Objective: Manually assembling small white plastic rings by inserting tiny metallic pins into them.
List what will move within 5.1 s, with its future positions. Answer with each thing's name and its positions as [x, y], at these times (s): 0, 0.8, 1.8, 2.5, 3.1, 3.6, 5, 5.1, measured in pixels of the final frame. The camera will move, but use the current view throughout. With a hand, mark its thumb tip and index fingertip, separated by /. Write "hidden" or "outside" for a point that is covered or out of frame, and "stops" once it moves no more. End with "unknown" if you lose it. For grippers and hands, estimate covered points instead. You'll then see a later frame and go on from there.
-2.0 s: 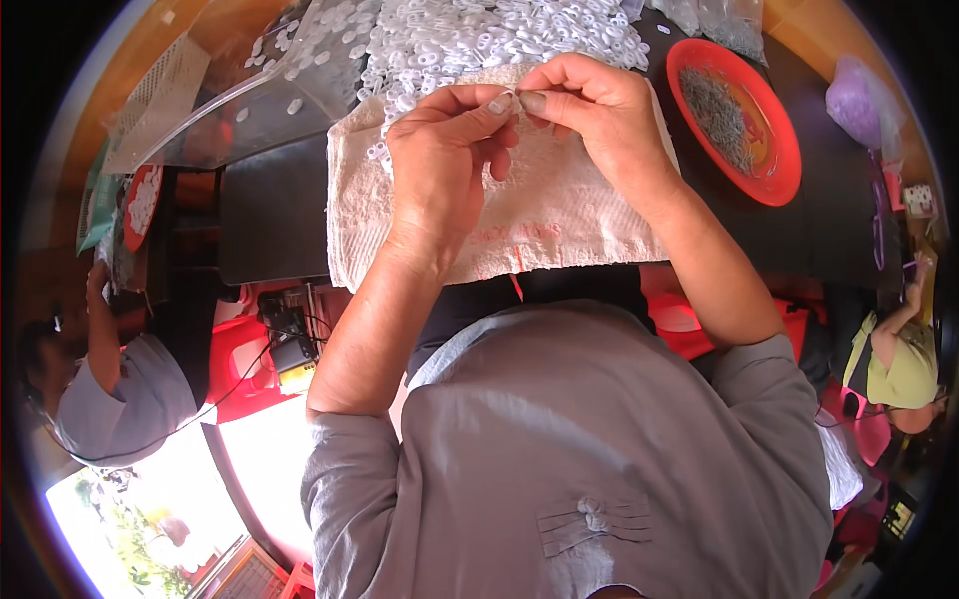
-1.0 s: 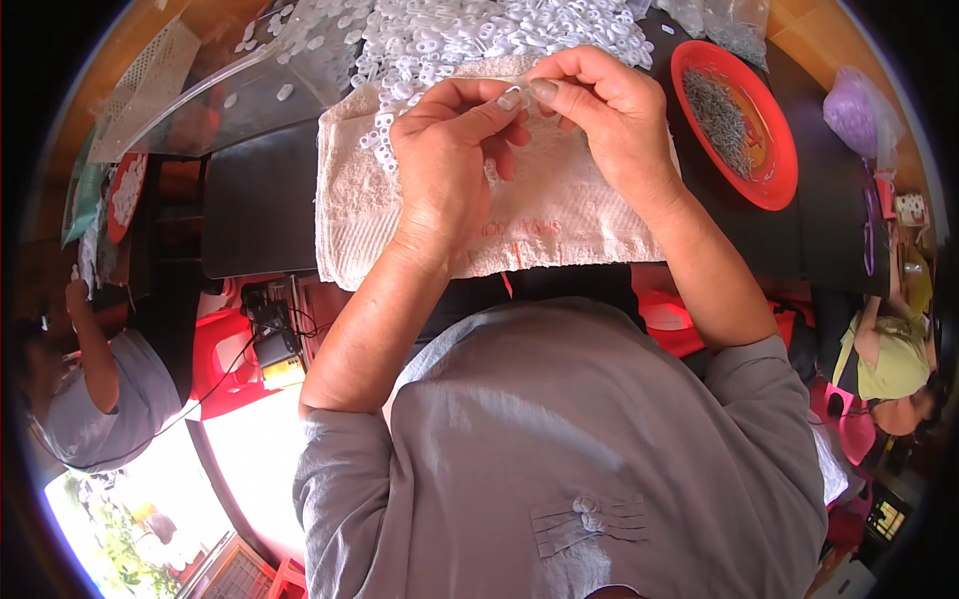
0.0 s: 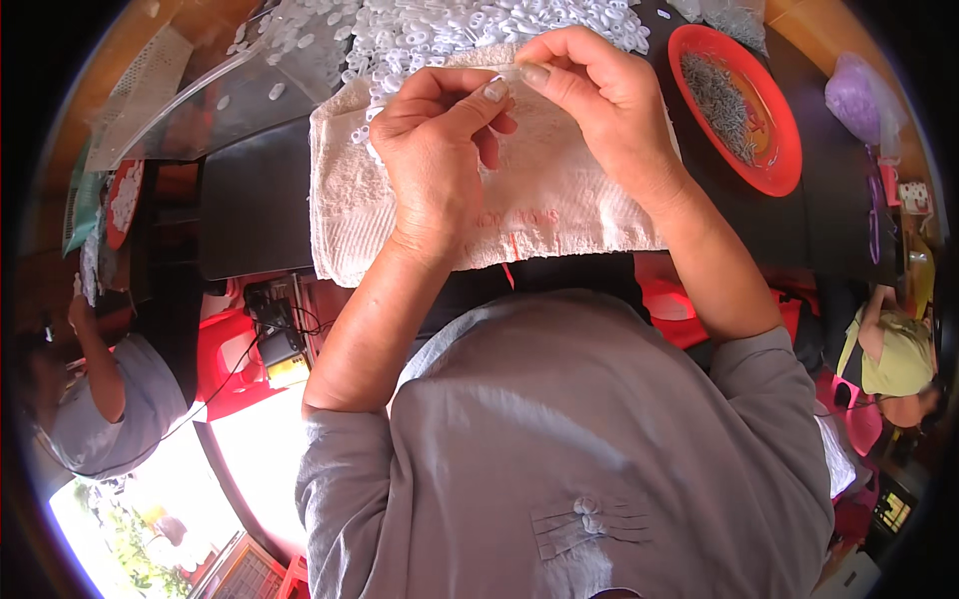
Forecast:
small white plastic ring: [498, 81] [497, 89] [495, 87] [399, 124] [420, 115] [463, 99] [492, 129] [496, 132]
small white plastic ring: hidden hidden hidden hidden [465, 95] [488, 84] [491, 114] [492, 117]
left hand: [493, 86]/[489, 82] [495, 87]/[494, 90] [495, 88]/[494, 93] [394, 125]/[397, 130] [410, 120]/[419, 123] [452, 102]/[459, 107] [506, 132]/[488, 104] [507, 136]/[488, 109]
right hand: [535, 71]/[528, 67] [513, 93]/[512, 91] [515, 91]/[515, 88] [489, 110]/[478, 106] [466, 91]/[469, 99] [496, 81]/[494, 92] [507, 95]/[508, 127] [507, 99]/[508, 131]

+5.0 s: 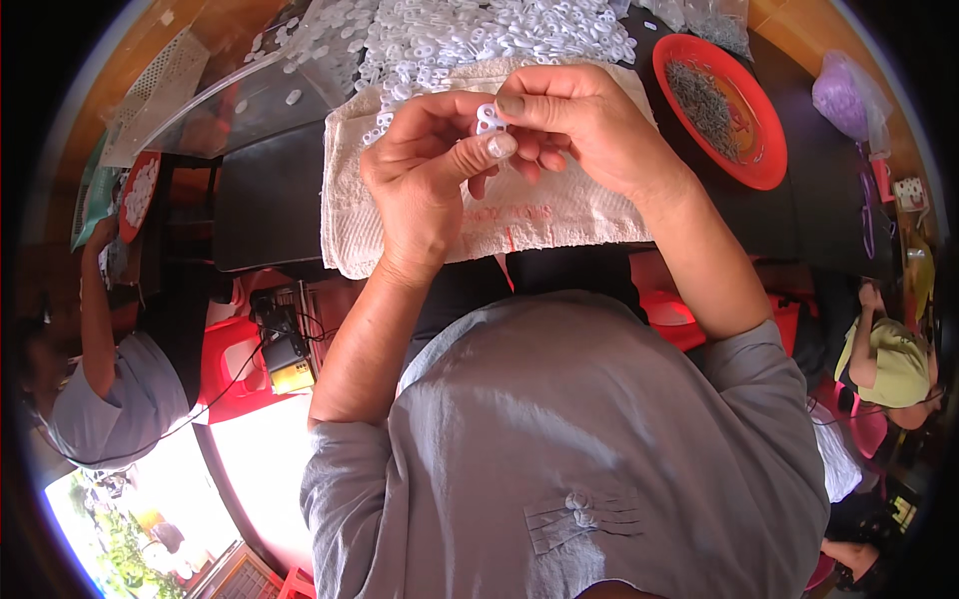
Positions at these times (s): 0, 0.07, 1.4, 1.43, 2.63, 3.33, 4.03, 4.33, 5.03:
left hand: [502, 131]/[486, 107] [503, 134]/[486, 111] [483, 133]/[477, 123] [489, 133]/[483, 122] [537, 107]/[542, 103] [524, 100]/[521, 91] [516, 120]/[528, 111] [519, 106]/[515, 100] [508, 112]/[519, 103]
right hand: [502, 98]/[504, 128] [502, 100]/[504, 131] [567, 89]/[579, 89] [581, 109]/[595, 108] [589, 108]/[588, 104] [532, 90]/[532, 105] [555, 89]/[560, 89] [553, 87]/[558, 92] [551, 93]/[553, 94]

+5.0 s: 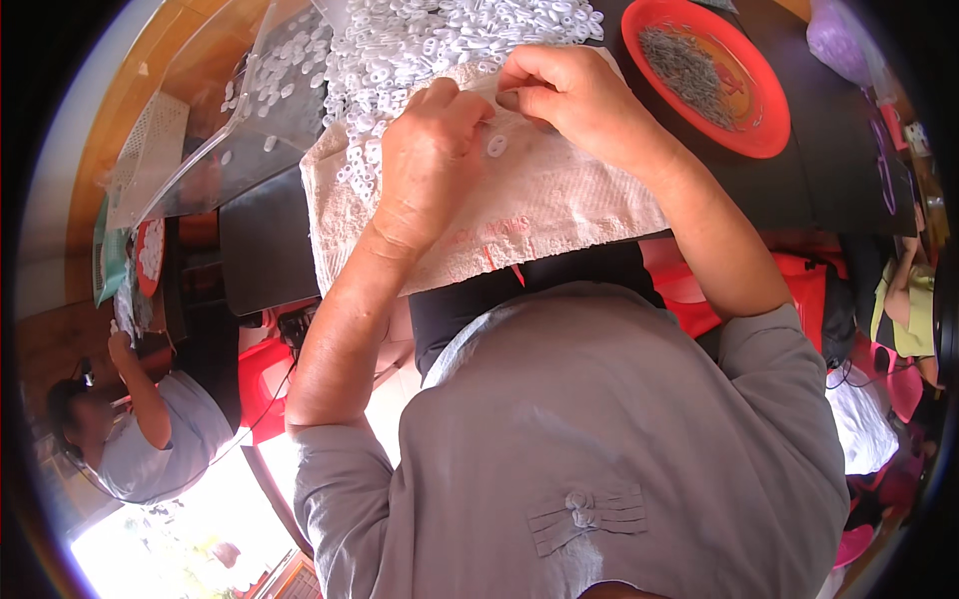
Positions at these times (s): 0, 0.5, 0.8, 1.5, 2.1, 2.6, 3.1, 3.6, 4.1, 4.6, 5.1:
left hand: [473, 121]/[480, 109] [470, 108]/[477, 112] [478, 119]/[490, 123] [345, 169]/[341, 164] [346, 177]/[340, 171] [349, 173]/[341, 166] [434, 136]/[417, 101] [435, 109]/[439, 104] [427, 117]/[434, 111] [433, 123]/[437, 118] [434, 124]/[437, 118]
right hand: [509, 94]/[512, 93] [502, 103]/[482, 89] [505, 121]/[490, 107] [499, 136]/[497, 128] [500, 132]/[496, 125] [502, 129]/[498, 122] [456, 107]/[450, 98] [458, 104]/[455, 93] [461, 103]/[454, 99] [472, 103]/[466, 99] [470, 105]/[467, 101]

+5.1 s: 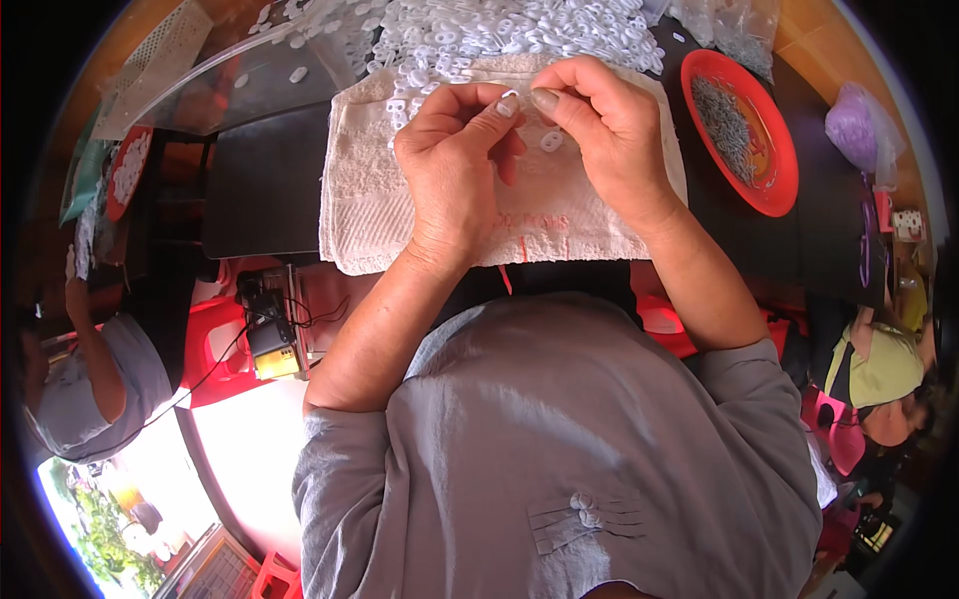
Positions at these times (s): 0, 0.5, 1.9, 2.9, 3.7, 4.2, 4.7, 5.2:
tiny metal pin: [526, 93] [526, 95] [524, 112] hidden hidden hidden hidden hidden
left hand: [505, 101]/[506, 97] [509, 103]/[506, 99] [511, 118]/[510, 117] [506, 111]/[506, 117] [492, 104]/[492, 106] stops
right hand: [546, 95]/[544, 91] [543, 96]/[542, 94] [538, 113]/[538, 113] [539, 109]/[540, 103] [574, 112]/[567, 101] [570, 130]/[566, 123] [586, 131]/[599, 128] [547, 145]/[546, 141]

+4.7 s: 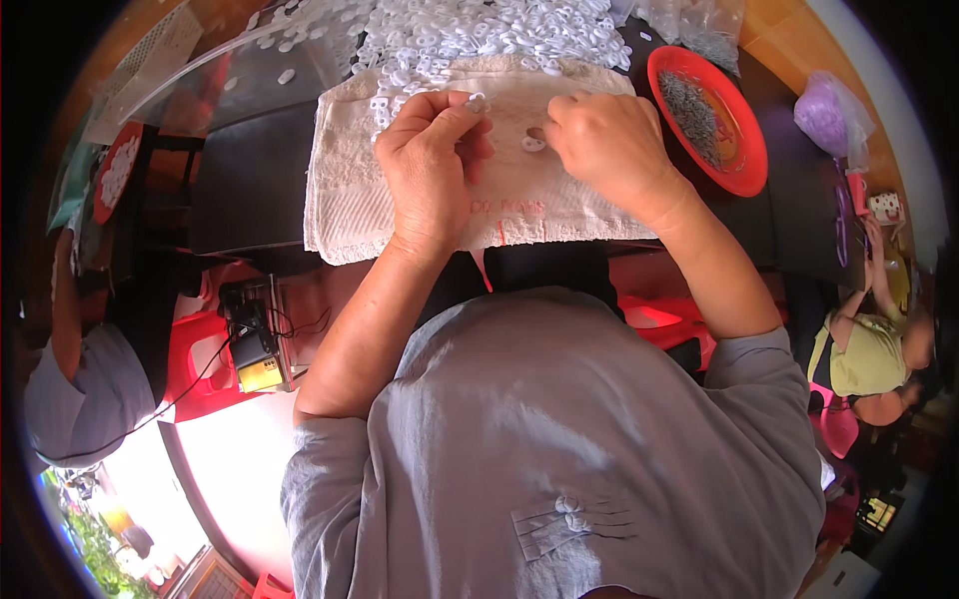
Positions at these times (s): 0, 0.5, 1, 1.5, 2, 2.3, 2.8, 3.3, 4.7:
small white plastic ring: [478, 99] [473, 98] [474, 97] [487, 99] [499, 109] [504, 122] [508, 133] [427, 60] hidden
small white plastic ring: [533, 144] [519, 119] [501, 89] [504, 89] [507, 95] [507, 110] [512, 121] [430, 57] hidden
left hand: [469, 101]/[474, 106] [466, 101]/[472, 106] [466, 100]/[467, 104] [479, 97]/[482, 103] [499, 118]/[487, 106] [510, 136]/[493, 103] [532, 141]/[499, 109] [436, 51]/[411, 37] [469, 143]/[480, 154]
right hand: [558, 124]/[570, 121] [521, 138]/[519, 134] [504, 86]/[498, 83] [514, 89]/[503, 90] [518, 86]/[511, 100] [516, 103]/[513, 124] [521, 111]/[517, 139] [529, 95]/[524, 112] [508, 153]/[498, 137]

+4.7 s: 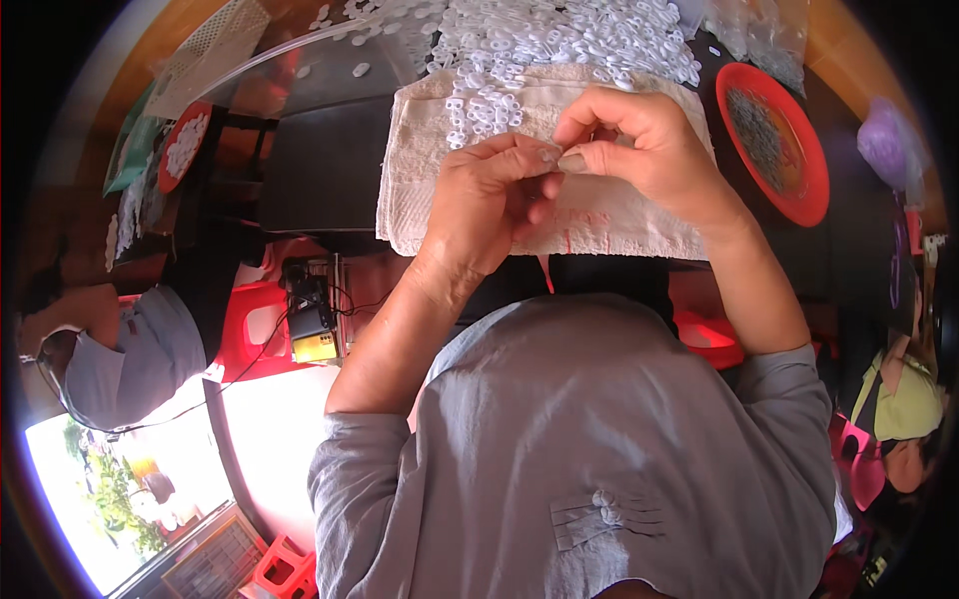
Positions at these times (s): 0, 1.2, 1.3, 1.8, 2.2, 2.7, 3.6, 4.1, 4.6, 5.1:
small white plastic ring: [553, 153] [557, 122] [557, 122] [548, 116] [548, 117] [550, 122] [545, 128] [547, 132] [562, 113] [559, 115]
small white plastic ring: hidden hidden hidden hidden hidden hidden hidden [629, 75] [593, 101] [581, 107]
left hand: [543, 151]/[554, 161] [555, 125]/[559, 123] [555, 123]/[561, 122] [539, 119]/[546, 116] [545, 122]/[546, 116] [547, 126]/[545, 119] [544, 135]/[543, 126] [544, 135]/[543, 128] [554, 116]/[556, 117] [554, 117]/[554, 118]
right hand: [580, 163]/[572, 148] [577, 120]/[574, 117] [579, 118]/[575, 116] [580, 120]/[577, 112] [579, 119]/[577, 110] [587, 125]/[578, 115] [631, 58]/[622, 54] [635, 73]/[635, 67] [602, 97]/[594, 100] [593, 102]/[586, 104]

